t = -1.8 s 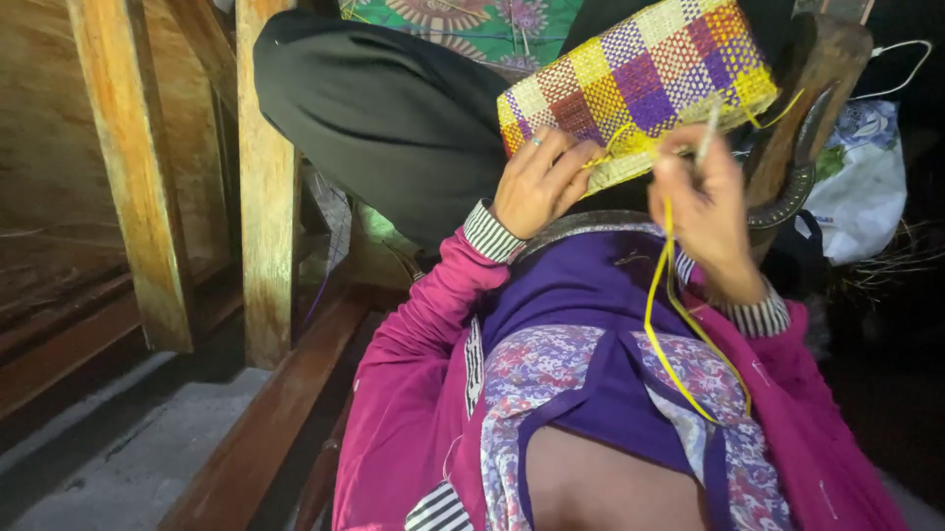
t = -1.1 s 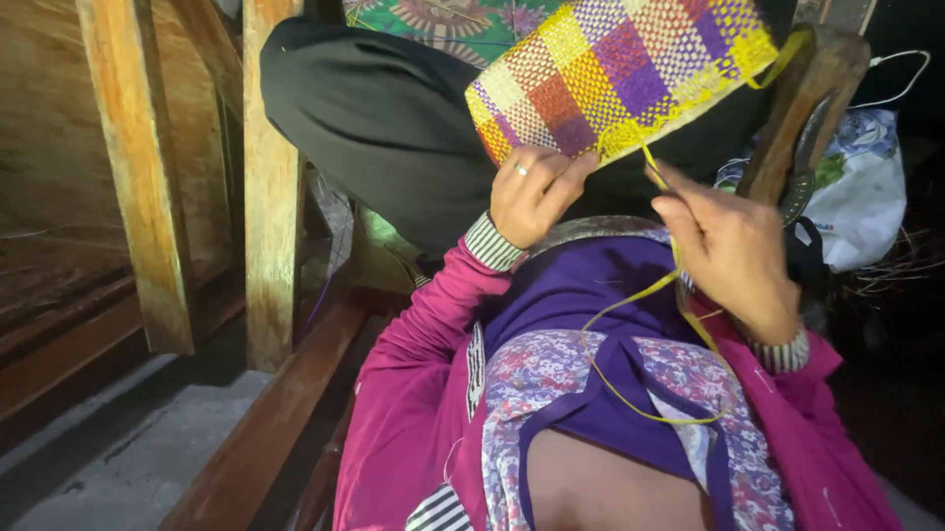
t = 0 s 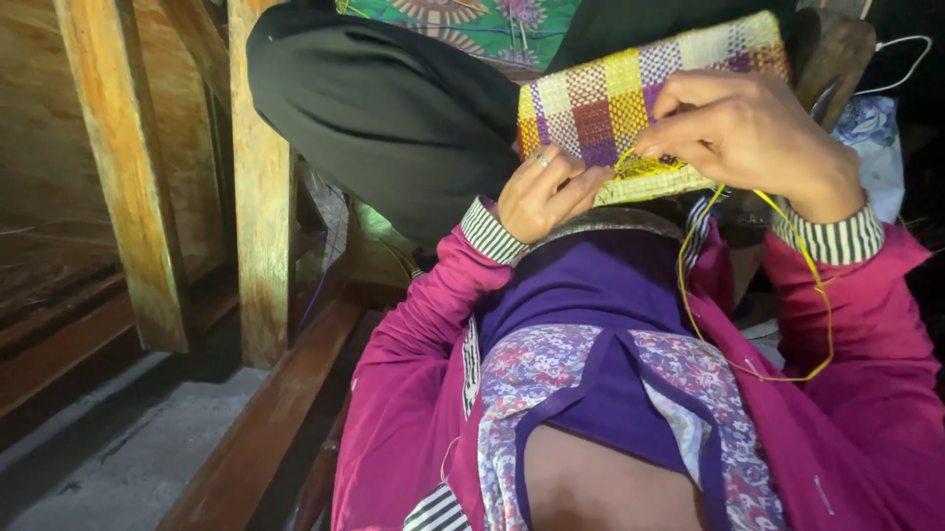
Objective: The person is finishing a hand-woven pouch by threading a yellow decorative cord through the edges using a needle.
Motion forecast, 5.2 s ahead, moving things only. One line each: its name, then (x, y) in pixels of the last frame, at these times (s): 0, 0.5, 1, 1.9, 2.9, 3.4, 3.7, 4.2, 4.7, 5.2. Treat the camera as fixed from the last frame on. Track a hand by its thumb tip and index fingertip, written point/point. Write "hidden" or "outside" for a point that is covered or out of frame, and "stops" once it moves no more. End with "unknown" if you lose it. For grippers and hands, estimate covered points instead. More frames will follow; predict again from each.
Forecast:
checkered woven pouch: (642, 103) (641, 105) (646, 127) (655, 181) (620, 91) (600, 68) (568, 41) (597, 45) (644, 61) (583, 57)
yellow cord: (738, 366) (747, 373) (751, 385) (769, 358) (609, 17) outside (491, 27) (562, 72) (637, 156) (679, 238)
needle: hidden hidden hidden (631, 195) hidden hidden (530, 158) hidden hidden hidden
left hand: (599, 175)/(609, 167) (601, 178)/(600, 176) (610, 196)/(609, 186) (613, 205)/(628, 189) (543, 126)/(544, 113) (537, 127)/(538, 115) (501, 85)/(500, 71) (553, 116)/(551, 100) (610, 151)/(611, 128) (580, 143)/(563, 103)
right hand: (661, 135)/(640, 149) (662, 146)/(645, 152) (659, 160)/(645, 172) (642, 182)/(631, 180) (582, 149)/(585, 138) (549, 118)/(543, 129) (540, 193)/(543, 202) (559, 131)/(567, 112) (632, 174)/(635, 181) (627, 138)/(635, 111)

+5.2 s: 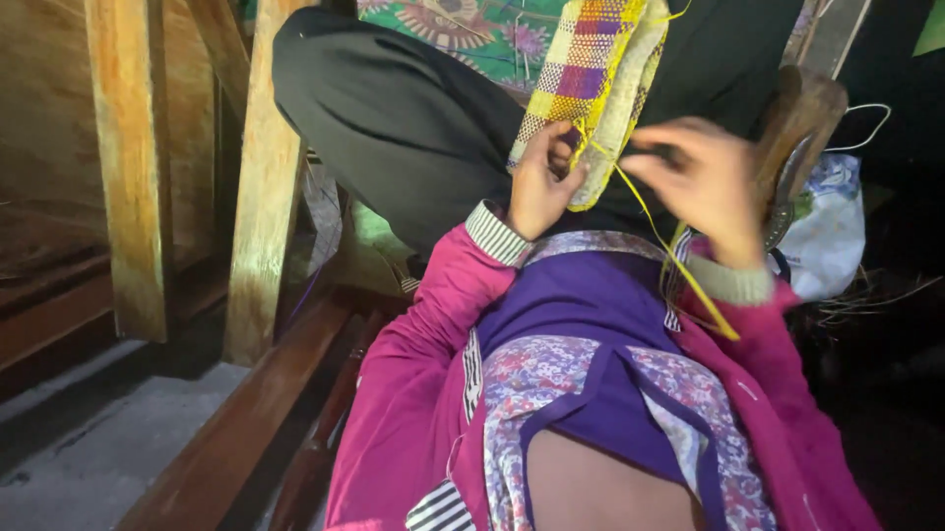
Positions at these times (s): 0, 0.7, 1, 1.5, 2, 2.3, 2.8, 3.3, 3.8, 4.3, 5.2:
checkered woven pouch: (591, 86) (584, 93) (582, 94) (580, 94) (580, 95) (578, 93) (576, 95) (571, 96) (568, 97) (565, 99) (576, 103)
yellow cord: (672, 258) (658, 284) (665, 284) (653, 289) (644, 283) (626, 294) (647, 288) (629, 295) (649, 304) (625, 311) (648, 321)
left hand: (581, 165)/(569, 126) (593, 134)/(594, 135) (595, 138)/(593, 123) (600, 143)/(605, 146) (604, 140)/(604, 132) (615, 140)/(611, 142) (613, 153)/(614, 144) (603, 148)/(582, 134) (601, 148)/(595, 143) (614, 165)/(588, 148) (592, 168)/(588, 159)
right hand: (630, 161)/(639, 137) (626, 148)/(605, 136) (614, 147)/(610, 140) (617, 146)/(606, 142) (620, 149)/(614, 147) (621, 144)/(614, 143) (631, 145)/(611, 141) (619, 146)/(609, 142) (616, 156)/(603, 151) (614, 158)/(603, 141) (600, 168)/(601, 174)

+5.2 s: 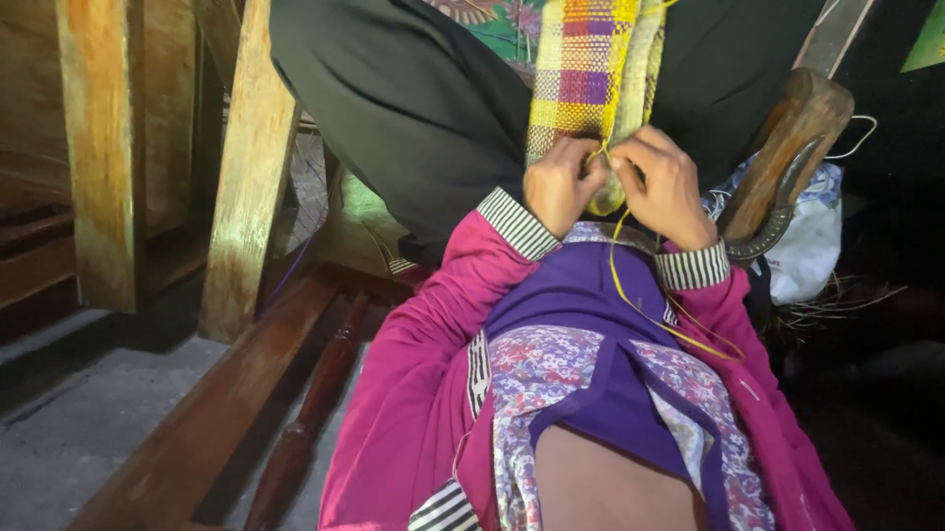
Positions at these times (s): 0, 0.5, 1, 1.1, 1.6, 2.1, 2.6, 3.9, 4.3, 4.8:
checkered woven pouch: (594, 89) (657, 91) (585, 103) (586, 138) (589, 88) (594, 75) stops
yellow cord: (650, 317) (701, 314) (616, 318) (620, 314) (589, 299) (623, 274) (634, 305) (605, 321) (612, 316) (598, 342)
needle: hidden hidden hidden hidden hidden (588, 189) (561, 162) stops
left hand: (602, 159)/(599, 149) (591, 141)/(594, 132) (609, 116)/(600, 111) (600, 123)/(603, 83) (548, 102)/(527, 131) (547, 125)/(534, 138) (543, 126)/(544, 135) (548, 127)/(548, 142) (540, 136)/(543, 151) (543, 138)/(542, 156)
right hand: (613, 158)/(614, 165) (613, 182)/(610, 186) (599, 197)/(631, 133) (574, 185)/(597, 127) (582, 173)/(580, 134) (582, 175)/(577, 163) (565, 168)/(560, 162) (564, 160)/(553, 157) (561, 166)/(554, 164) (562, 171)/(553, 167)

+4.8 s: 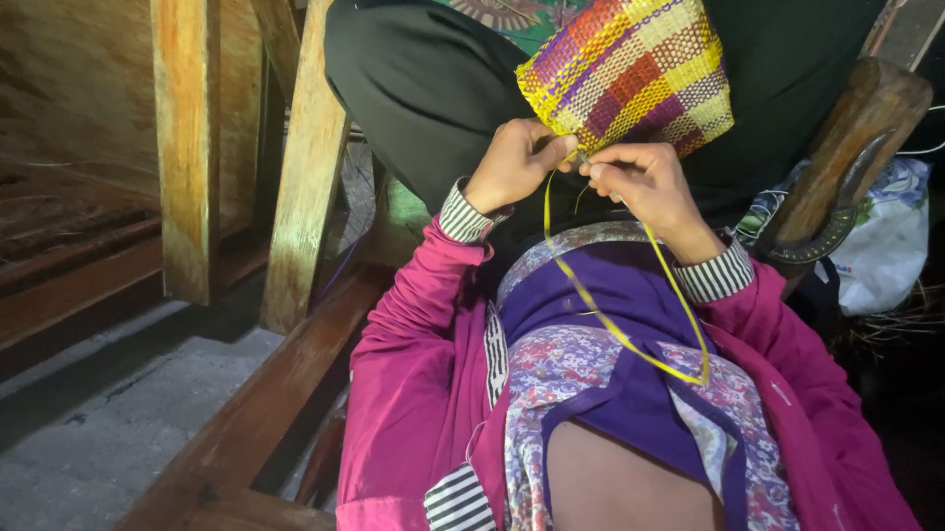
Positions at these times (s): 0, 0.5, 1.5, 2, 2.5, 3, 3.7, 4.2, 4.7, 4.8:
yellow cord: (628, 342) (636, 336) (652, 316) (644, 344) (649, 325) (650, 326) (639, 335) (621, 368) (642, 347) (648, 329)
needle: (585, 159) (587, 162) (604, 198) (601, 166) stops
left hand: (574, 139)/(572, 157) (570, 138)/(570, 155) (576, 135)/(577, 158) (593, 145)/(590, 167) (572, 139)/(586, 164) (575, 143)/(579, 155) (576, 131)/(584, 160) (567, 130)/(584, 155) stops
right hand: (592, 171)/(583, 167) (591, 172)/(581, 156) (583, 170)/(588, 165) (607, 172)/(609, 170) (590, 167)/(603, 162) (601, 169)/(599, 163) (605, 178)/(593, 164) (605, 172)/(591, 158) (615, 163)/(598, 151) (616, 160)/(597, 148)

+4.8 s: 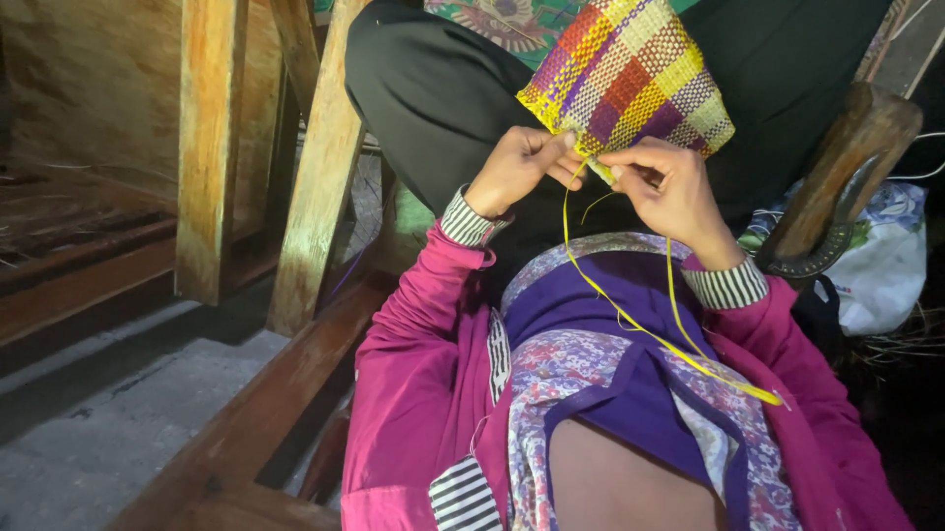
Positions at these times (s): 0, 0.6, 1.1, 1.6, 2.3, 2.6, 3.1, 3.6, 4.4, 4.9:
checkered woven pouch: (626, 81) (633, 86) (629, 82) (694, 125) (702, 120) (706, 127) (702, 135) (731, 134) (735, 141) (714, 132)
yellow cord: (650, 333) (655, 326) (630, 325) (566, 301) (644, 271) (677, 135) (837, 95) (704, 83) (662, 76) (678, 55)
needle: (601, 171) (602, 171) (597, 170) hidden hidden hidden hidden outside hidden hidden
left hand: (575, 138)/(587, 160) (583, 137)/(600, 160) (586, 129)/(584, 148) (670, 129)/(645, 133) (666, 96)/(665, 93) (660, 95)/(664, 97) (714, 111)/(700, 96) (709, 113)/(704, 99) (701, 94)/(698, 98) (667, 61)/(669, 60)
right hand: (619, 170)/(602, 158) (603, 176)/(603, 161) (595, 188)/(595, 179) (701, 118)/(704, 109) (718, 81)/(752, 67) (778, 74)/(821, 70) (783, 84)/(805, 76) outside (886, 153)/(893, 98) (776, 115)/(755, 91)

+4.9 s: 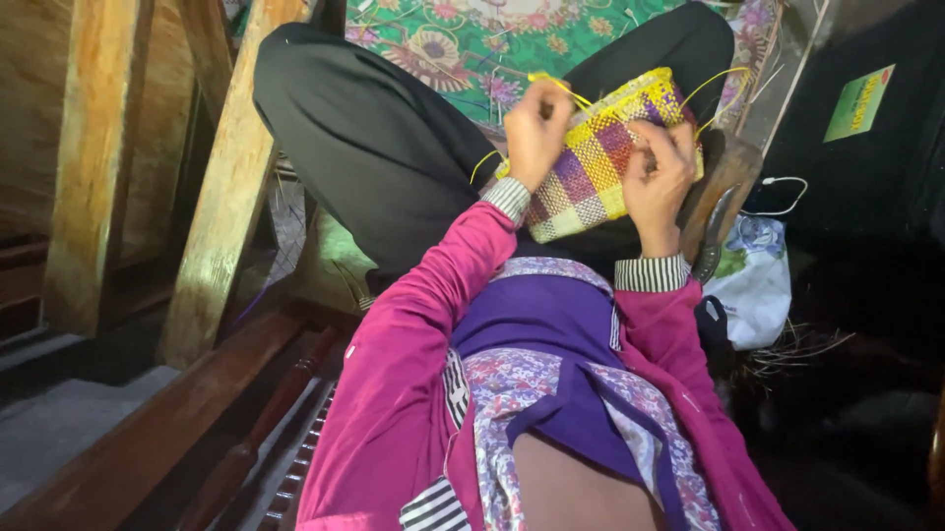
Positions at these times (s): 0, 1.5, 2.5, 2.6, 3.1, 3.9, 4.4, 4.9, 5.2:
yellow cord: (569, 91) (691, 70) (698, 52) (681, 45) (703, 44) (710, 44) (687, 46) (720, 55) (722, 69)
left hand: (562, 97)/(563, 96) (577, 97)/(572, 113) (601, 109)/(598, 108) (603, 110)/(599, 110) (614, 122)/(609, 125) (610, 111)/(605, 120) (608, 113)/(605, 124) (614, 118)/(605, 129) (618, 126)/(615, 126)
right hand: (648, 145)/(630, 125) (661, 131)/(661, 128) (634, 123)/(633, 120) (629, 134)/(629, 135) (650, 144)/(655, 145) (623, 125)/(625, 131) (630, 126)/(625, 119) (637, 121)/(646, 123) (642, 127)/(665, 145)

